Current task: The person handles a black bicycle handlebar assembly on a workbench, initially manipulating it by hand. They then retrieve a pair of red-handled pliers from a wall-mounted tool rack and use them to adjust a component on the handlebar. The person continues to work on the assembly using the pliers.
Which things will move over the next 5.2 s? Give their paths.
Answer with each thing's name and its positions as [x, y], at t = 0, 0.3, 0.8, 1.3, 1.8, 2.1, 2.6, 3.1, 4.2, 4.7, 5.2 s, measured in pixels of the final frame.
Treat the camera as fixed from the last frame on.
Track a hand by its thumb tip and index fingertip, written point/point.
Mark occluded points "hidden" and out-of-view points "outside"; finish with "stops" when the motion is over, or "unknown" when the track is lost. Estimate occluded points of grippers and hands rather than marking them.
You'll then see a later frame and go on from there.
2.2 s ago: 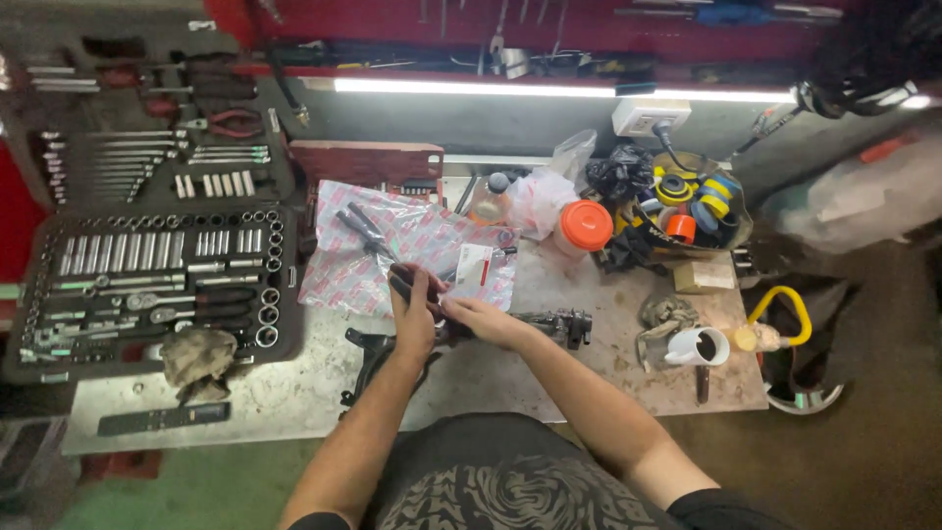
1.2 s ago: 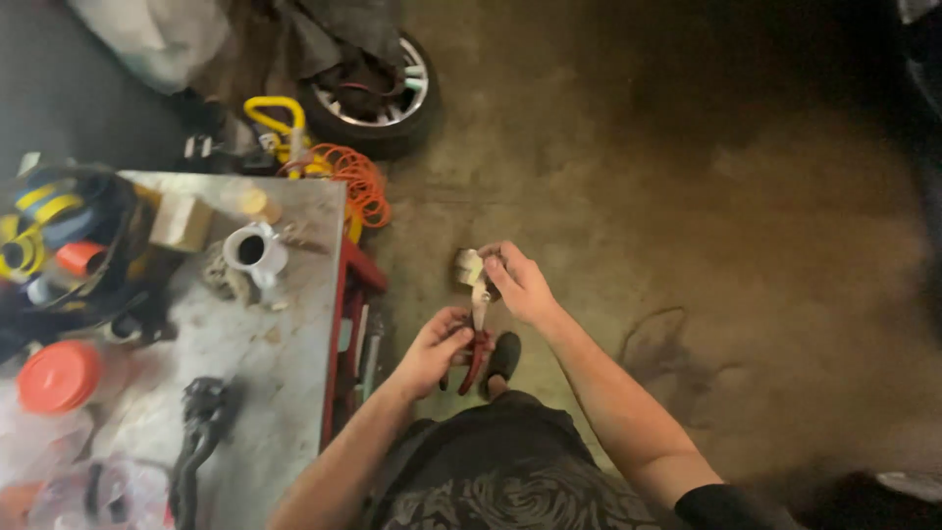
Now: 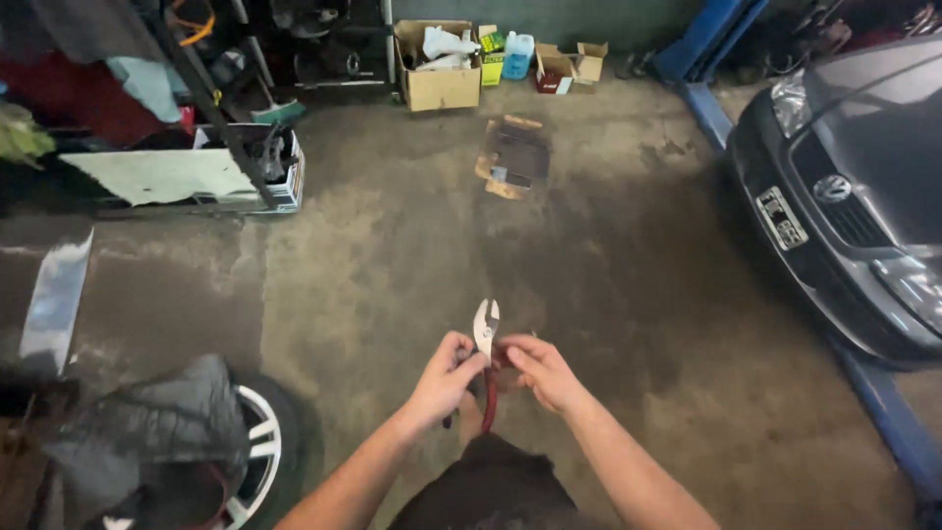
red-handled slip-joint pliers: [483, 358] [455, 206] [439, 9] outside outside outside outside outside outside outside outside
left hand: [484, 355]/[474, 352] [452, 204]/[444, 205] [440, 0]/[436, 7] outside outside outside outside outside outside outside outside
right hand: [508, 349]/[497, 343] [465, 190]/[457, 193] [449, 3]/[445, 11] outside outside outside outside outside outside outside outside

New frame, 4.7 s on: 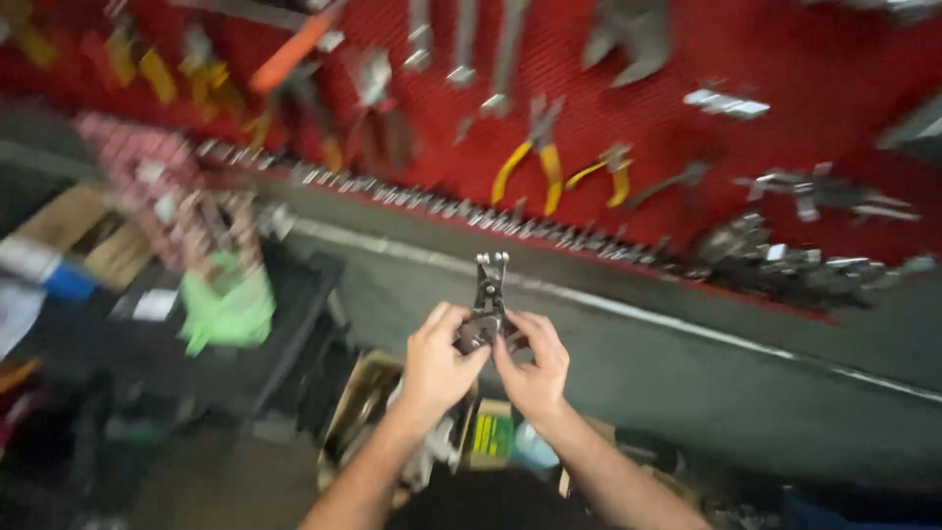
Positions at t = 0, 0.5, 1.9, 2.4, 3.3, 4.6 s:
red-handled slip-joint pliers: [471, 337] outside hidden hidden hidden hidden
hose clamp pliers with orange-red handle: [492, 299] outside hidden hidden hidden hidden
left hand: [487, 347]/[476, 323] outside unknown
right hand: [498, 334]/[508, 313] outside unknown

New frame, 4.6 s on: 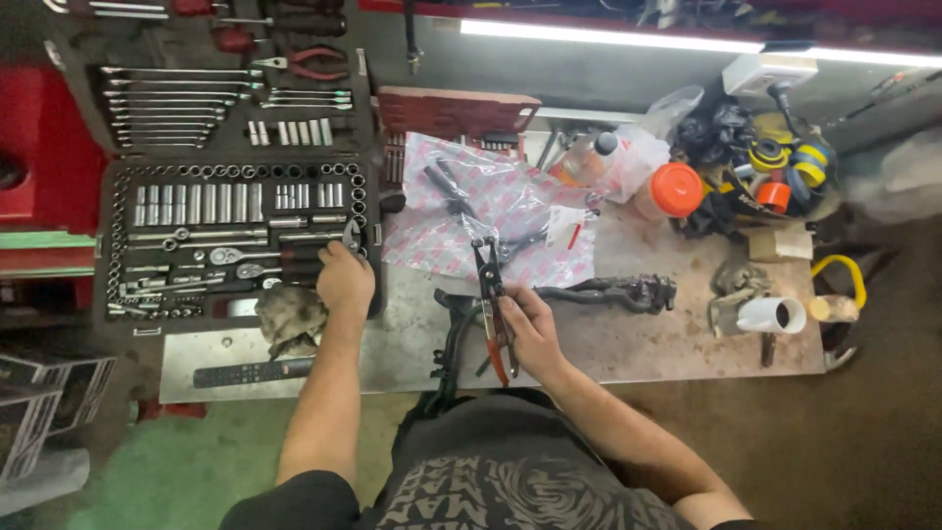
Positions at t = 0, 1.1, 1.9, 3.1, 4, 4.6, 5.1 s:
red-handled slip-joint pliers: [350, 243] [353, 280] stops
hose clamp pliers with orange-red handle: [493, 305] [595, 323] [571, 300] [485, 285] [484, 277] [495, 287] [522, 301]
black handlebar-like tube assembly: [548, 299] [548, 299] [548, 299] [526, 300] [527, 287] [519, 300] [533, 304]
left hand: [359, 258]/[338, 252] [599, 328]/[597, 313] [576, 313]/[574, 305] [494, 286]/[495, 279] [492, 279]/[493, 273] [504, 311]/[482, 291] [537, 301]/[522, 304]
right hand: [502, 298]/[485, 301] [601, 326]/[582, 319] [593, 308]/[579, 304] [548, 307]/[547, 294] [541, 293]/[540, 279] [530, 305]/[531, 295] [536, 308]/[512, 317]

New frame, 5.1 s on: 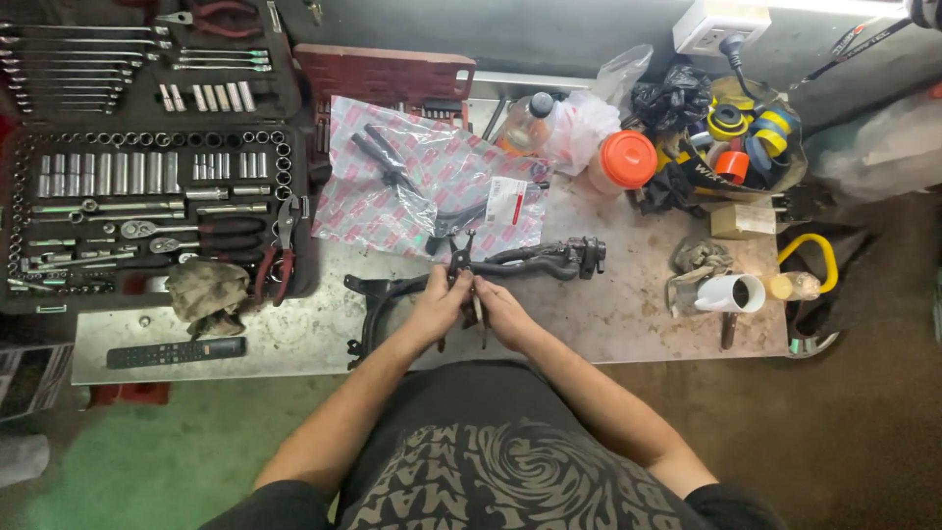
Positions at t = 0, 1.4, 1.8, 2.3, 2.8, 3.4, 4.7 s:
hose clamp pliers with orange-red handle: [461, 274] [506, 274] [499, 261] [491, 246] stops
black handlebar-like tube assembly: [468, 275] [453, 254] stops
left hand: [469, 272]/[460, 277] [421, 267]/[412, 247] [421, 266]/[415, 245] [421, 269]/[415, 249] [421, 267]/[415, 249] [421, 266]/[412, 248] [427, 264]/[409, 256]
right hand: [476, 281]/[454, 291] [520, 280]/[491, 276] [500, 290]/[519, 286] [497, 268]/[506, 259] [496, 268]/[507, 260] [506, 268]/[511, 258] [503, 263]/[539, 243]

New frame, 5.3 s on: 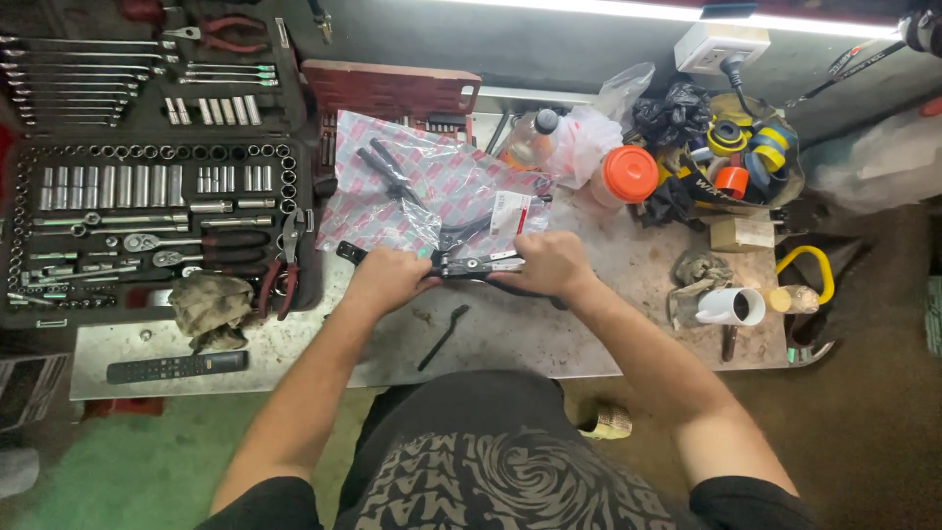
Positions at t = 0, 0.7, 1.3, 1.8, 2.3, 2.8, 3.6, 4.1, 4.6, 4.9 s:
hose clamp pliers with orange-red handle: [490, 264] [494, 268] [495, 266] [506, 268] [512, 268] [514, 271] [553, 253] [593, 257] [556, 268] [546, 270]
black handlebar-like tube assembly: [453, 271] [454, 272] [452, 272] [453, 274] [451, 270] [453, 272] [450, 281] [438, 309] [450, 301] [447, 301]
left hand: [434, 282]/[415, 273] [439, 285]/[417, 274] [434, 282]/[414, 274] [430, 282]/[410, 276] [428, 280]/[406, 275] [426, 282]/[406, 274] [434, 297]/[403, 290] [451, 326]/[414, 310] [454, 317]/[413, 311] [453, 313]/[412, 308]
right hand: [497, 277]/[532, 257] [502, 282]/[535, 263] [503, 279]/[536, 261] [513, 280]/[548, 263] [522, 281]/[556, 270] [523, 287]/[546, 258] [567, 271]/[571, 257] [596, 270]/[605, 308] [562, 288]/[575, 285] [555, 289]/[570, 285]

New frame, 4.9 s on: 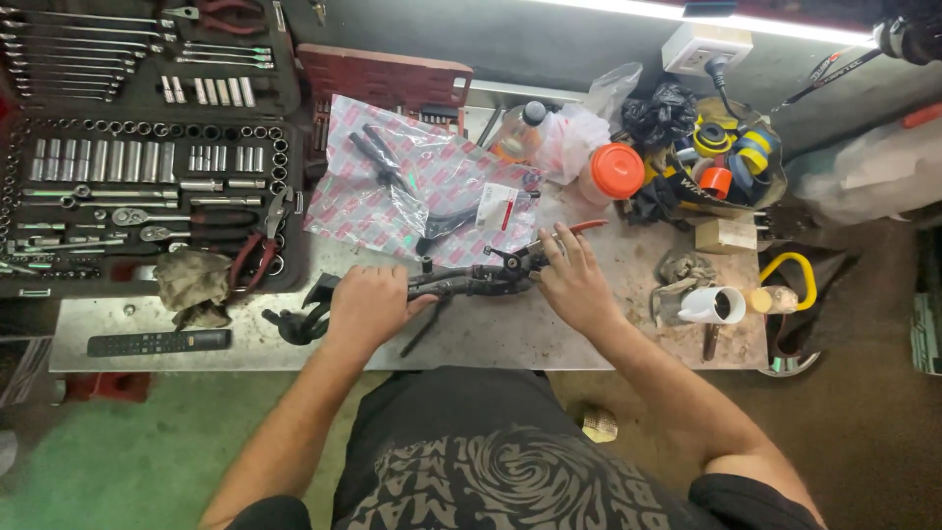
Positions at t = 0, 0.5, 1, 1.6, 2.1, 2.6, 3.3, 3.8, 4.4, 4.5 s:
hose clamp pliers with orange-red handle: [527, 258] [528, 262] [515, 261] [504, 270] [585, 255] [554, 293] [518, 275] [510, 262] stops
left hand: [432, 296]/[393, 290] [428, 302]/[390, 290] [428, 301]/[390, 294] [429, 307]/[394, 293] [422, 314]/[389, 295] [411, 297]/[404, 260] [408, 290]/[403, 250] [404, 278]/[406, 250] [405, 274]/[404, 260] [403, 274]/[404, 261]
right hand: [535, 277]/[550, 274] [542, 285]/[552, 278] [533, 274]/[536, 262] [512, 289]/[523, 286] [618, 303]/[591, 330] [560, 307]/[547, 318] [521, 302]/[532, 308] [522, 279]/[526, 266] [519, 286]/[520, 274] [520, 291]/[523, 277]

